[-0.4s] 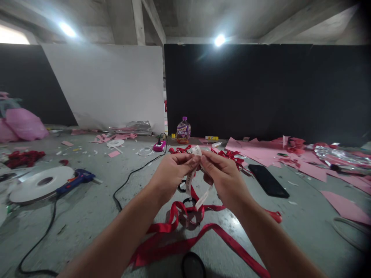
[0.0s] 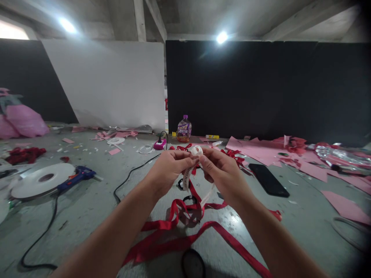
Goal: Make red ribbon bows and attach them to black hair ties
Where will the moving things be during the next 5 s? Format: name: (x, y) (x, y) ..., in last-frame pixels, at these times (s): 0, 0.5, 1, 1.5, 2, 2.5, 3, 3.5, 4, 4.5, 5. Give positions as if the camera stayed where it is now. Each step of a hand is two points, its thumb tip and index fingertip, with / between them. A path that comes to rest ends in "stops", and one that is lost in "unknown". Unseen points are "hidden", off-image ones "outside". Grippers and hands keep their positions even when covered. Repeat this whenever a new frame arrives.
white printed ribbon: (197, 152) (205, 169) (202, 166) (200, 159) (199, 163) (199, 162) (199, 163) (203, 155) (205, 157) (202, 157) (201, 155)
left hand: (203, 159)/(200, 160) (202, 181)/(199, 188) (208, 172)/(205, 175) (208, 164)/(201, 159) (207, 165)/(204, 161) (202, 164)/(200, 162) (201, 164)/(201, 162) (202, 162)/(202, 157) (202, 164)/(205, 159) (200, 158)/(199, 160) (202, 156)/(200, 159)
right hand: (199, 156)/(194, 153) (209, 168)/(201, 159) (201, 169)/(198, 167) (201, 162)/(198, 167) (201, 158)/(201, 166) (204, 161)/(204, 163) (197, 169)/(200, 168) (204, 157)/(203, 165) (207, 155)/(204, 160) (204, 152)/(203, 162) (204, 152)/(206, 158)

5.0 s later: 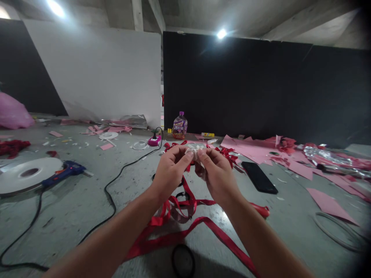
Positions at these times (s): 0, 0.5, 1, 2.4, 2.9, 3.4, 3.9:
white printed ribbon: (195, 151) (193, 158) (195, 155) (190, 153) (191, 151) (185, 148) (183, 146)
left hand: (196, 153)/(193, 156) (187, 149)/(188, 154) (185, 146)/(189, 154) (185, 145)/(188, 154) (198, 151)/(198, 149) (189, 147)/(186, 147) (184, 143)/(180, 145)
right hand: (198, 149)/(199, 154) (201, 151)/(200, 159) (206, 151)/(206, 158) (198, 151)/(195, 151) (197, 151)/(194, 151) (190, 158)/(201, 156) (190, 162)/(202, 160)

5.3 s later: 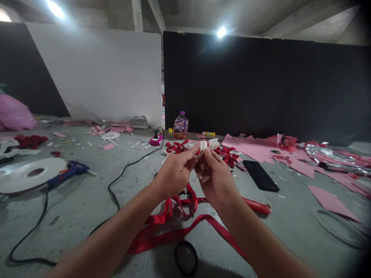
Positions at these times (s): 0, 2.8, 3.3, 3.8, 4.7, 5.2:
white printed ribbon: (206, 147) (181, 140) (196, 151) (195, 155) (199, 158) (197, 155)
left hand: (198, 160)/(206, 146) (174, 132)/(184, 133) (194, 144)/(207, 146) (202, 150)/(203, 160) (203, 155)/(205, 163) (199, 160)/(195, 135)

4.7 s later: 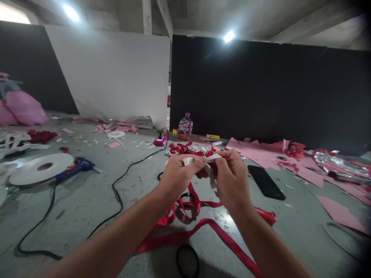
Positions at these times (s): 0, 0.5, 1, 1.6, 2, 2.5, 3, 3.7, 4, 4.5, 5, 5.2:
white printed ribbon: (205, 161) (203, 158) (209, 155) (211, 152) (208, 153) (204, 155) (200, 159) (196, 165) (193, 166) (193, 168) (206, 153) (204, 153)
left hand: (210, 158)/(211, 166) (206, 163)/(202, 138) (211, 163)/(206, 143) (200, 155)/(205, 148) (196, 156)/(201, 148) (194, 151)/(201, 150) (193, 149)/(199, 148) (191, 157)/(194, 155) (189, 155)/(197, 145) (194, 151)/(201, 156) (203, 160)/(209, 152) (206, 157)/(206, 161)
right hand: (216, 157)/(215, 156) (200, 158)/(197, 166) (207, 155)/(205, 156) (211, 151)/(206, 155) (209, 153)/(202, 156) (205, 156)/(200, 159) (201, 159)/(196, 163) (198, 161)/(196, 166) (196, 162)/(195, 164) (195, 162)/(194, 165) (206, 155)/(206, 157) (210, 154)/(206, 158)

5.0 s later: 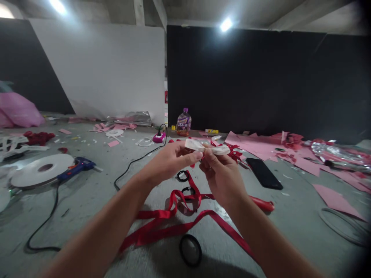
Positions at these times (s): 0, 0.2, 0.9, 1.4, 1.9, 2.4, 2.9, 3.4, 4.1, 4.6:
white printed ribbon: (205, 148) (202, 148) (198, 141) (209, 151) (219, 153) (220, 159) (231, 157) (210, 146) (203, 147) (195, 149)
left hand: (202, 155)/(208, 147) (205, 151)/(205, 156) (198, 147)/(195, 158) (198, 161)/(199, 171) (211, 162)/(210, 177) (220, 164)/(220, 186) (219, 165)/(221, 177) (201, 153)/(201, 160) (209, 154)/(204, 164) (199, 150)/(204, 159)
right hand: (205, 150)/(205, 151) (208, 148)/(204, 152) (196, 157)/(199, 148) (204, 149)/(201, 155) (216, 144)/(219, 158) (212, 161)/(212, 171) (223, 152)/(222, 163) (208, 150)/(207, 157) (208, 149)/(208, 151) (201, 152)/(203, 166)

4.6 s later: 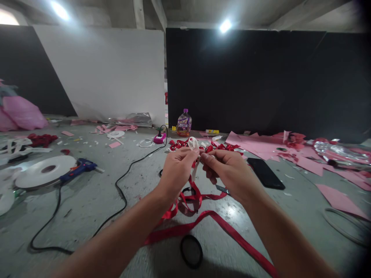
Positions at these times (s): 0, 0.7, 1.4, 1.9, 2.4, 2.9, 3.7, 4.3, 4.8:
white printed ribbon: (194, 149) (198, 144) (208, 163) (204, 216) (195, 224) (193, 227) (191, 223) (185, 226) (180, 248)
left hand: (199, 150)/(203, 159) (209, 161)/(202, 155) (198, 184)/(201, 183) (189, 243)/(192, 231) (184, 246)/(183, 237) (189, 251)/(186, 218) (185, 246)/(187, 242) (185, 249)/(188, 248) (186, 246)/(186, 234)
right hand: (201, 152)/(203, 166) (205, 149)/(203, 159) (213, 172)/(212, 185) (199, 228)/(206, 240) (194, 249)/(195, 248) (191, 240)/(195, 247) (188, 237)/(195, 245) (191, 251)/(189, 244) (189, 251)/(189, 240)

